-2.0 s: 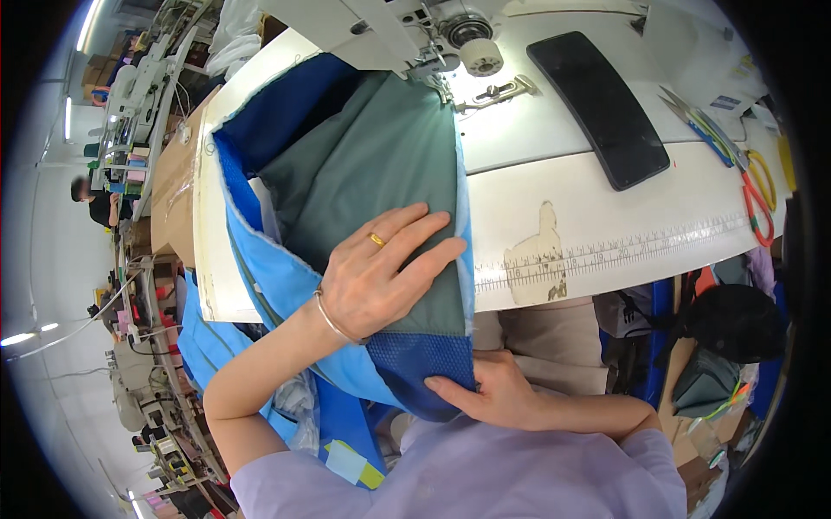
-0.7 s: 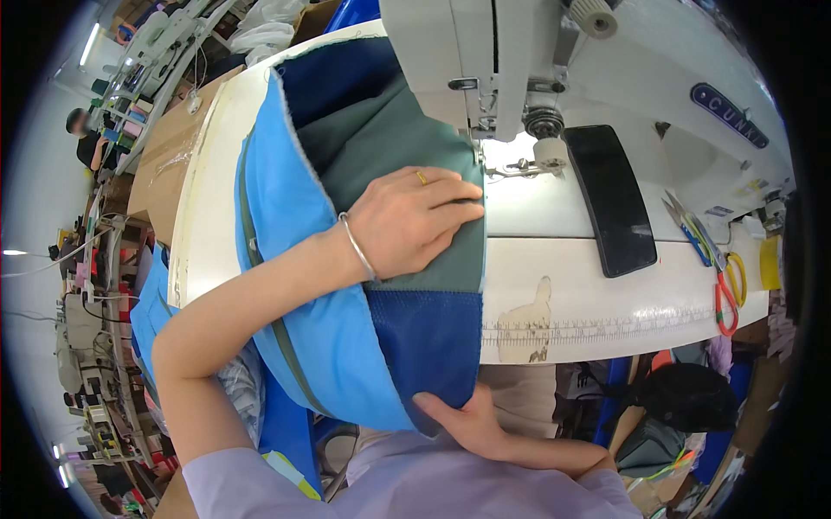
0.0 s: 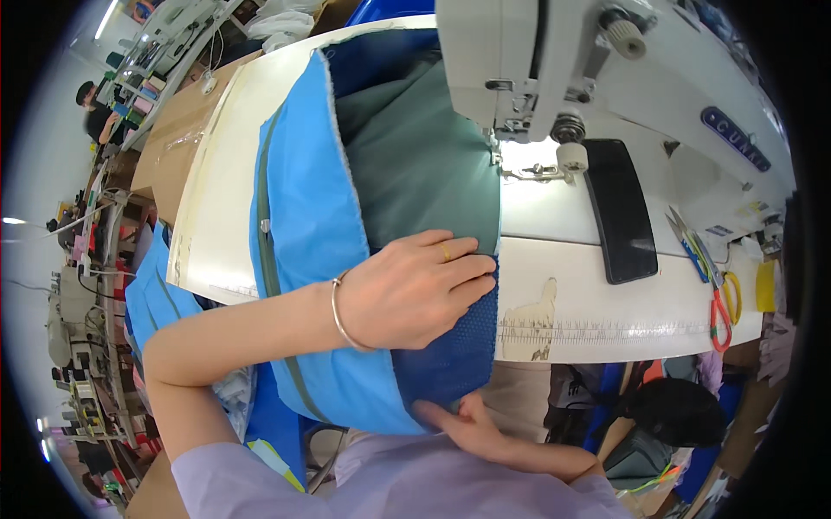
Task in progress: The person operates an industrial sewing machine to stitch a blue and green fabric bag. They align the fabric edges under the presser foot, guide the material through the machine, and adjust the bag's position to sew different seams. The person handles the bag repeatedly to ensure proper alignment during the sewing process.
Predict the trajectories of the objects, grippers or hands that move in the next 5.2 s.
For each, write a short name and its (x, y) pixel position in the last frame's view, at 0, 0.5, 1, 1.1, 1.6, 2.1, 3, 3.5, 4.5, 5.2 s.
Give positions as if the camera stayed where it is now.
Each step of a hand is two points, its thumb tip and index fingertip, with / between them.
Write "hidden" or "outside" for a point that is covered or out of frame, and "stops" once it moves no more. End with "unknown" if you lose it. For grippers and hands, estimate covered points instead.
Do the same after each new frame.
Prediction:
blue and green fabric bag: (364, 234) (364, 197) (367, 230) (363, 231) (368, 230) (375, 217) (368, 229) (371, 221) (371, 212) (378, 211)
left hand: (453, 309)/(482, 284) (460, 235)/(484, 219) (383, 410)/(371, 401) (390, 409)/(397, 390) (387, 309)/(442, 275) (420, 319)/(446, 307) (414, 364)/(428, 344) (423, 369)/(433, 355) (459, 199)/(477, 185) (465, 199)/(489, 181)
right hand: (413, 401)/(415, 377) (430, 374)/(411, 384) (446, 396)/(431, 370) (442, 400)/(430, 375) (447, 399)/(438, 382) (438, 393)/(434, 381) (433, 402)/(426, 387) (457, 362)/(452, 337) (457, 368)/(448, 344) (471, 353)/(457, 329)

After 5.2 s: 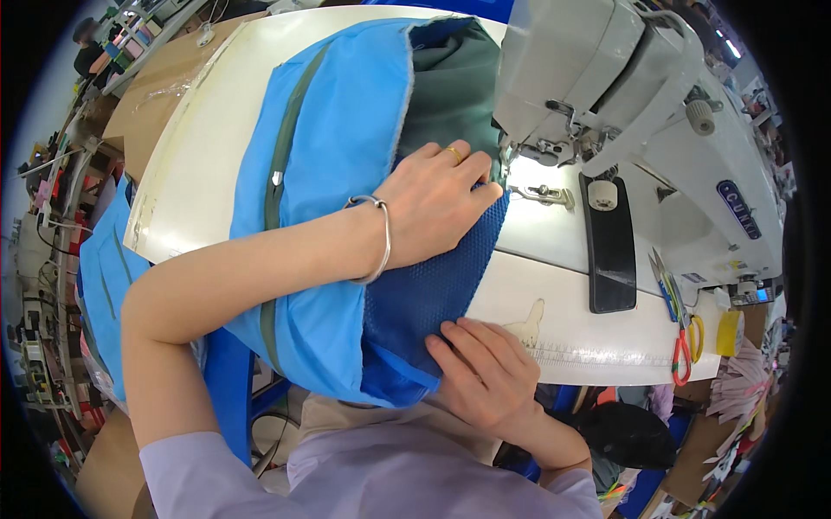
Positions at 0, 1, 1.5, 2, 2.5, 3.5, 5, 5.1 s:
blue and green fabric bag: (370, 201) (371, 185) (376, 195) (387, 188) (384, 192) (396, 123) (390, 198) (391, 198)
left hand: (461, 205)/(489, 192) (467, 190)/(488, 185) (388, 319)/(442, 294) (395, 325)/(448, 298) (407, 348)/(448, 316) (447, 234)/(485, 213) (452, 210)/(477, 204) (449, 216)/(478, 208)
right hand: (449, 363)/(438, 339) (459, 351)/(450, 318) (414, 399)/(406, 379) (424, 393)/(424, 374) (431, 397)/(428, 376) (489, 297)/(479, 268) (462, 342)/(467, 329) (462, 342)/(467, 330)

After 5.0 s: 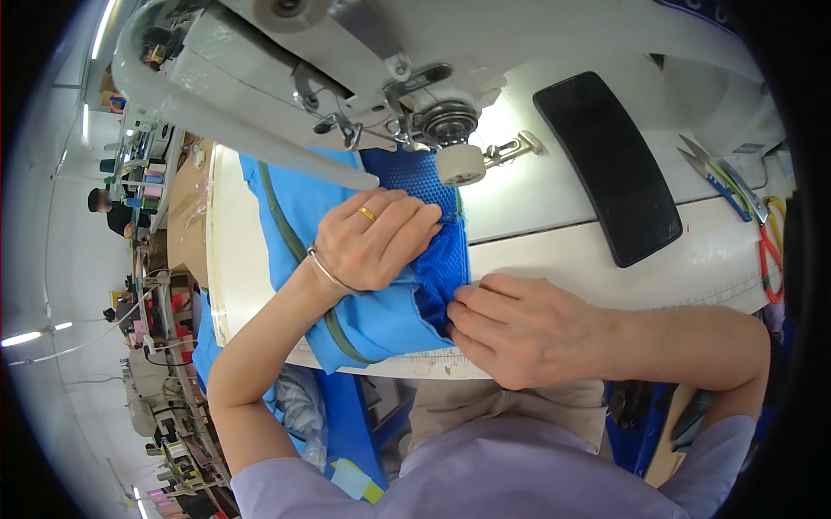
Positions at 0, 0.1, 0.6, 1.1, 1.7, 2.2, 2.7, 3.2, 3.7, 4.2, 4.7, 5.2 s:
blue and green fabric bag: (351, 247) (351, 247) (363, 255) (351, 251) (343, 181) (330, 170) (314, 171) (301, 164) (301, 177) (234, 275) (170, 371) (157, 411)
left hand: (425, 218)/(436, 205) (425, 226)/(439, 209) (406, 242)/(434, 214) (410, 244)/(445, 223) (428, 216)/(457, 199) (424, 181)/(439, 171) (418, 172)/(437, 160) (419, 173)/(440, 160) (423, 170)/(445, 154) (353, 261)/(367, 250) (354, 274)/(363, 254) (278, 344)/(257, 320)
right hand: (484, 344)/(484, 329) (483, 344)/(485, 330) (490, 351)/(474, 326) (488, 344)/(483, 325) (484, 335)/(467, 298) (482, 314)/(461, 262) (483, 302)/(461, 242) (482, 298)/(464, 245) (492, 279)/(464, 239) (509, 248)/(483, 234) (506, 256)/(491, 238) (516, 324)/(510, 272)

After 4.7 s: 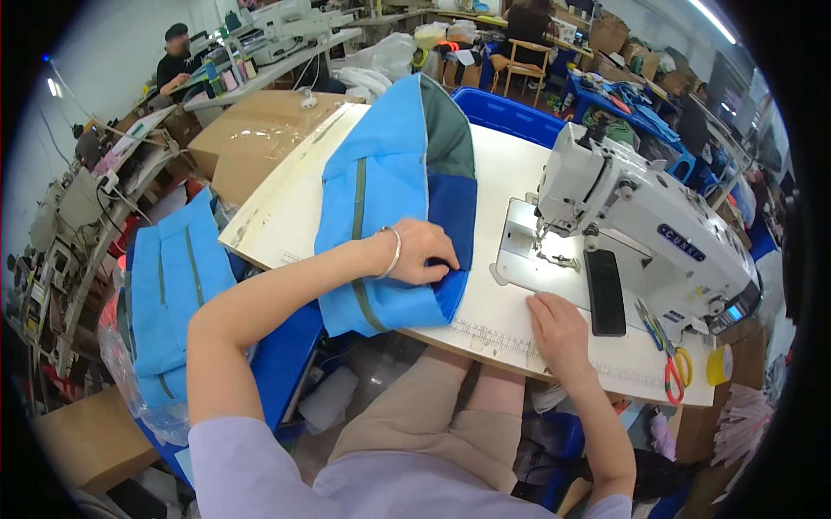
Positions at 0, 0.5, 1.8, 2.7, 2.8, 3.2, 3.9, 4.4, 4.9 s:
blue and green fabric bag: (396, 201) (399, 197) (375, 183) (163, 264) stops
blue and green fabric bag: (197, 259) (197, 259) (197, 259) (197, 259) (197, 259) (194, 264) (279, 183) (403, 317) (411, 281)
left hand: (439, 273)/(456, 266) (327, 280)/(334, 247) (272, 217)/(294, 216) (226, 260)/(214, 248) (235, 287)/(217, 266) (209, 281)/(206, 274) (390, 248)/(418, 231) (381, 398)/(416, 375) (369, 304)/(404, 288)
right hand: (534, 317)/(535, 301) (508, 368)/(538, 322) (508, 370)/(539, 326) (520, 360)/(544, 314) (523, 359)/(547, 314) (527, 353)/(549, 312) (509, 355)/(540, 313) (502, 356)/(537, 317) (497, 361)/(535, 320)

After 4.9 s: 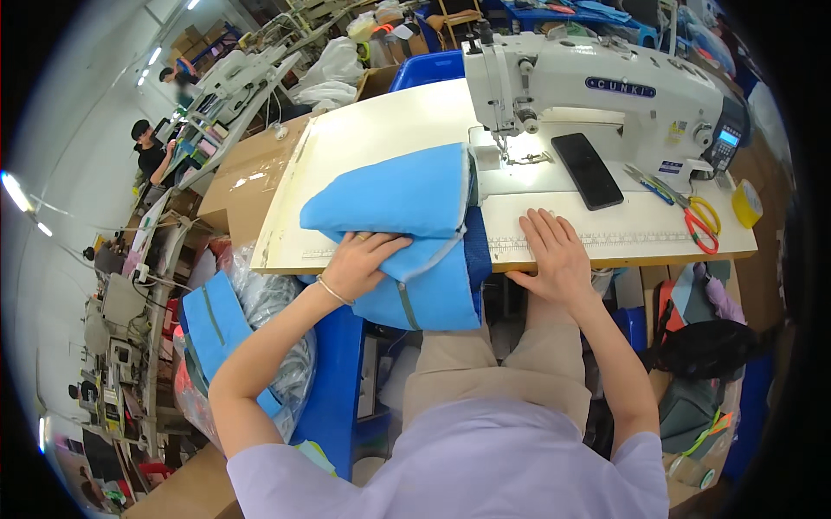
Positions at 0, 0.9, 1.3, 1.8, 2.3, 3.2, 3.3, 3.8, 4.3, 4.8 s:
blue and green fabric bag: (403, 227) (388, 196) (386, 194) (392, 192) (382, 206) (373, 207) (383, 207) (410, 208) (422, 209) (377, 202)
left hand: (384, 264)/(405, 238) (302, 118)/(302, 111) (304, 119)/(302, 109) (313, 114)/(311, 105) (298, 134)/(296, 121) (286, 108)/(283, 94) (307, 113)/(306, 95) (442, 289)/(453, 249) (361, 290)/(383, 266) (399, 60)/(414, 54)
right hand: (515, 272)/(528, 219) (449, 264)/(447, 234) (449, 264)/(447, 234) (449, 264)/(447, 234) (452, 252)/(448, 225) (453, 247)/(450, 211) (447, 215)/(455, 167) (452, 118)/(448, 102) (487, 151)/(480, 135) (409, 273)/(398, 281)

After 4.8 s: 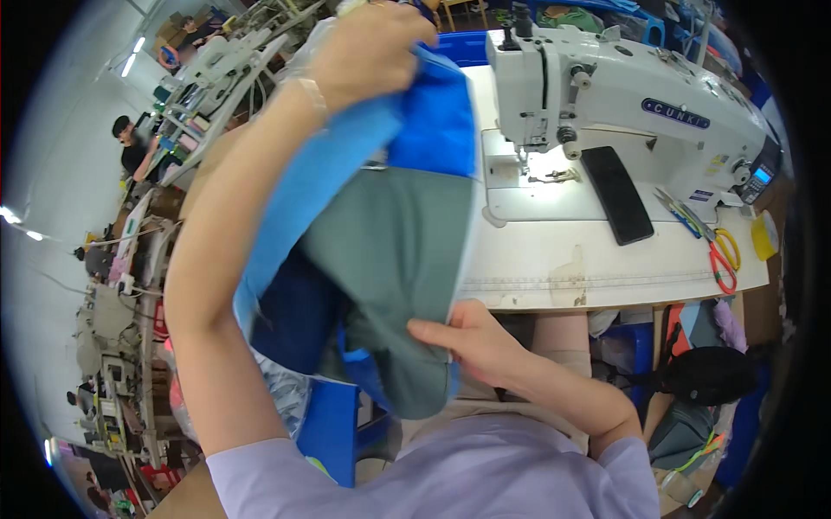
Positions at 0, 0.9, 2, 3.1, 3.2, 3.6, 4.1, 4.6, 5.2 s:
blue and green fabric bag: (370, 234) (416, 260) (429, 253) (430, 253) (428, 253) (429, 244) (434, 231) (441, 230) (442, 231)
left hand: (396, 50)/(417, 43) (491, 222)/(502, 176) (487, 255)/(497, 204) (500, 251)/(489, 226) (510, 261)/(489, 247) (490, 258)/(473, 256) (505, 270)/(491, 266) (497, 240)/(520, 222) (515, 247)/(516, 237)
right hand: (412, 328)/(399, 332) (463, 371)/(455, 363) (454, 398)/(446, 374) (444, 400)/(472, 401) (443, 400)/(469, 397) (512, 349)/(528, 336) (538, 285)/(537, 273) (539, 266)/(529, 245) (537, 288)/(525, 268)

